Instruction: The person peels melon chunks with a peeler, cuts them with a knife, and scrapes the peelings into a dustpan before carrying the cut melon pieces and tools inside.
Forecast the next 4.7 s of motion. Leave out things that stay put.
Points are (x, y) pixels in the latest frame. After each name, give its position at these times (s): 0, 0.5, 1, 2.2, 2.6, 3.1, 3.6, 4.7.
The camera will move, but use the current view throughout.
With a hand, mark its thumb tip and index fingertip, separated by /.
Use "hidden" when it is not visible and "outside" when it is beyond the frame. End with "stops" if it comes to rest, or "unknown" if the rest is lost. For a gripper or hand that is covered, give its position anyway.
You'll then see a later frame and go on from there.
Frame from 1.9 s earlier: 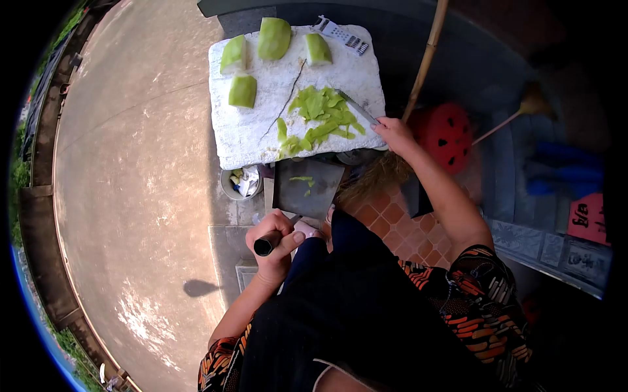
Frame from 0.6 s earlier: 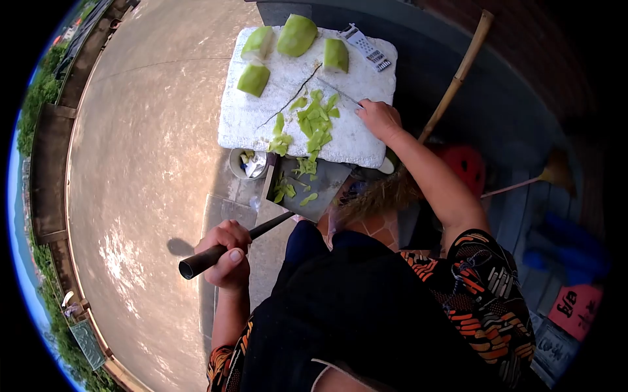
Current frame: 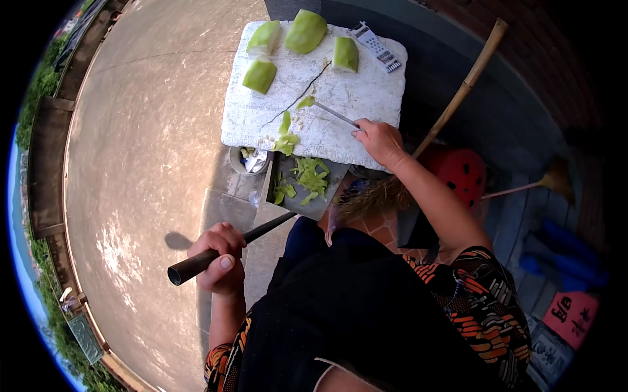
cleaver knife: (339, 116) (325, 112) (306, 134) (312, 123) (320, 131) (302, 151) hidden (344, 224)
long-handled metal dustpan: (304, 187) (277, 192) (258, 194) (245, 191) (244, 189) (247, 187) (239, 194) (200, 159)
green melon peelings: (306, 174) (285, 181) (269, 184) (260, 182) (259, 181) (260, 180) (254, 184) (206, 165)
left hand: (227, 261)/(224, 255) (215, 266)/(213, 261) (199, 268)/(200, 263) (190, 263)/(192, 258) (186, 262)/(188, 257) (185, 262)/(187, 257) (185, 267)/(186, 264) (220, 162)/(212, 171)
right hand: (355, 133)/(359, 128) (345, 130)/(348, 122) (326, 147)/(330, 140) (330, 136)/(340, 138) (336, 135)/(341, 144) (322, 156)/(326, 158) (306, 164)/(314, 162) (355, 231)/(357, 230)

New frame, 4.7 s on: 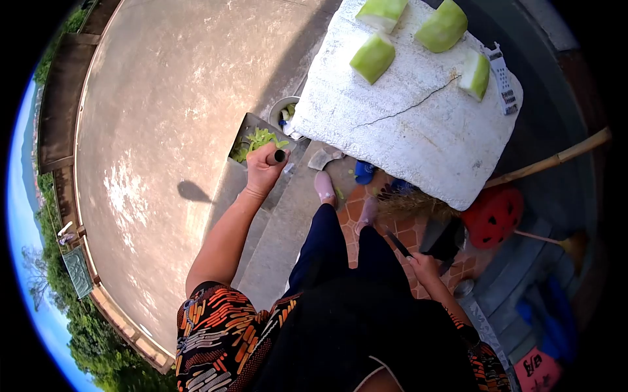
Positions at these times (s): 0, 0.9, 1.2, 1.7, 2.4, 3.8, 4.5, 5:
cleaver knife: (400, 246) (387, 237) (387, 236) (380, 234) (379, 231) (378, 223) (513, 87) (479, 47)
long-handled metal dustpan: (257, 143) (272, 107) (258, 104) (279, 104) (265, 106) (288, 109) hidden hidden
green melon peelings: (257, 143) (294, 108) (294, 108) (294, 108) (294, 108) hidden hidden hidden
left hand: (286, 153)/(273, 163) (329, 177)/(334, 170) (338, 172)/(341, 166) (340, 167)/(343, 162) (317, 164)/(318, 164) (287, 125)/(282, 124) (356, 63)/(338, 46) (374, 54)/(365, 40)
right hand: (410, 258)/(411, 255) (392, 253)/(391, 252) (392, 251)/(391, 253) (387, 250)/(385, 252) (386, 248)/(385, 250) (381, 248)/(384, 243) (484, 112)/(499, 117) (463, 73)/(486, 81)

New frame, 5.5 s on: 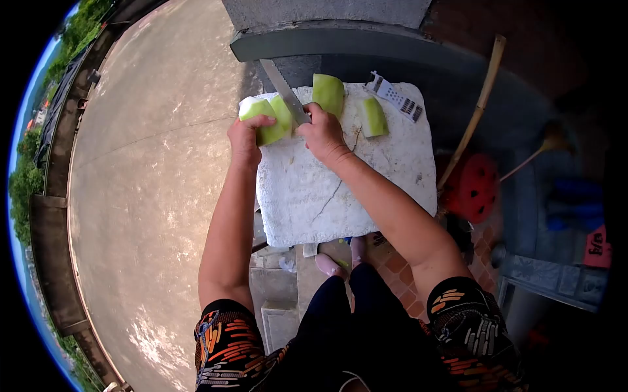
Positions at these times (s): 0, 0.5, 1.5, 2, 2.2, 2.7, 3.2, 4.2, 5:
cleaver knife: (287, 96) (289, 114) (374, 99) (366, 92) (386, 83) (351, 92) (355, 103) (363, 82) (351, 89)
peeled melon chunk: (258, 120) (267, 149) (275, 172) (261, 129) (263, 127) (286, 156) (293, 177) (257, 204) (264, 212)
peeled melon chunk: (282, 115) (285, 131) (301, 157) (279, 112) (281, 113) (291, 132) (312, 150) (284, 176) (288, 186)
small peeled melon chunk: (374, 117) (374, 117) (374, 117) (368, 113) (379, 110) (327, 147) (324, 183) (289, 209) (294, 219)
left hand: (268, 118)/(263, 108) (270, 148)/(269, 129) (257, 173)/(285, 139) (243, 123)/(271, 102) (247, 119)/(276, 100) (272, 154)/(286, 132) (279, 182)/(297, 157) (242, 205)/(276, 173) (249, 214)/(278, 185)
right hand: (302, 126)/(303, 115) (305, 151)/(300, 139) (375, 129)/(374, 130) (364, 126)/(381, 103) (376, 116)/(382, 100) (335, 124)/(339, 114) (344, 136)/(345, 137) (387, 88)/(391, 87) (380, 83)/(381, 83)

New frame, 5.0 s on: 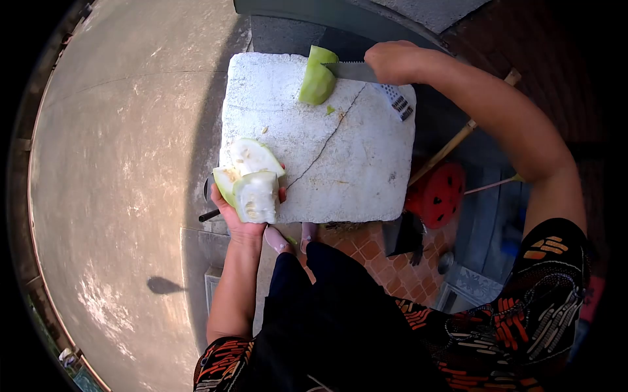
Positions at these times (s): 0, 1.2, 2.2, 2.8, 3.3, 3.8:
cleaver knife: (352, 72) (364, 96) (376, 331) (398, 382) (424, 391) (441, 382)
metal peeler-grater: (394, 98) (384, 82) (386, 333) (394, 388) outside (439, 386)
peeled melon chunk: (225, 184) (238, 204) (305, 272) (459, 356) (479, 349) (493, 358)
peeled melon chunk: (255, 159) (272, 184) (324, 275) (452, 359) (473, 354) (488, 362)
large peeled melon chunk: (319, 75) (317, 87) (365, 301) (402, 360) (420, 382) (438, 374)
small peeled melon chunk: (256, 197) (265, 229) (296, 299) (445, 362) (472, 354) (488, 361)
left hand: (208, 185)/(246, 156) (216, 202)/(262, 177) (299, 267)/(317, 268) (466, 352)/(453, 358) (484, 346)/(475, 352) (497, 357)/(487, 361)
right hand: (386, 75)/(387, 75) (392, 105)/(389, 101) (371, 349)/(377, 345) (388, 389)/(392, 387) outside (437, 384)/(438, 384)

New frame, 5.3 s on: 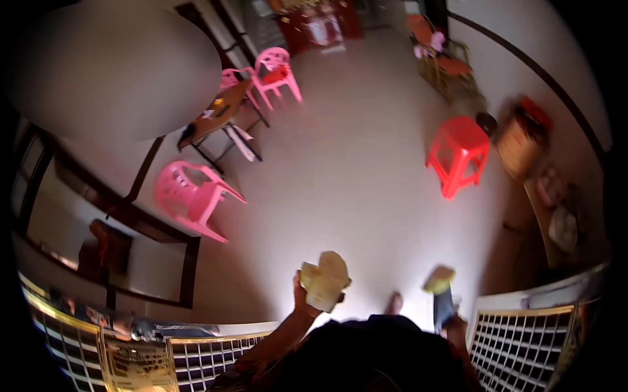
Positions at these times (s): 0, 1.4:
cleaver knife: (444, 308) (406, 62)
peeled melon chunk: (309, 275) (351, 58)
peeled melon chunk: (334, 268) (360, 58)
large peeled melon chunk: (439, 279) (400, 56)
small peeled melon chunk: (323, 293) (358, 62)
left hand: (296, 269)/(330, 263) (347, 55)/(360, 60)
right hand: (441, 327)/(443, 327) (409, 66)/(409, 65)

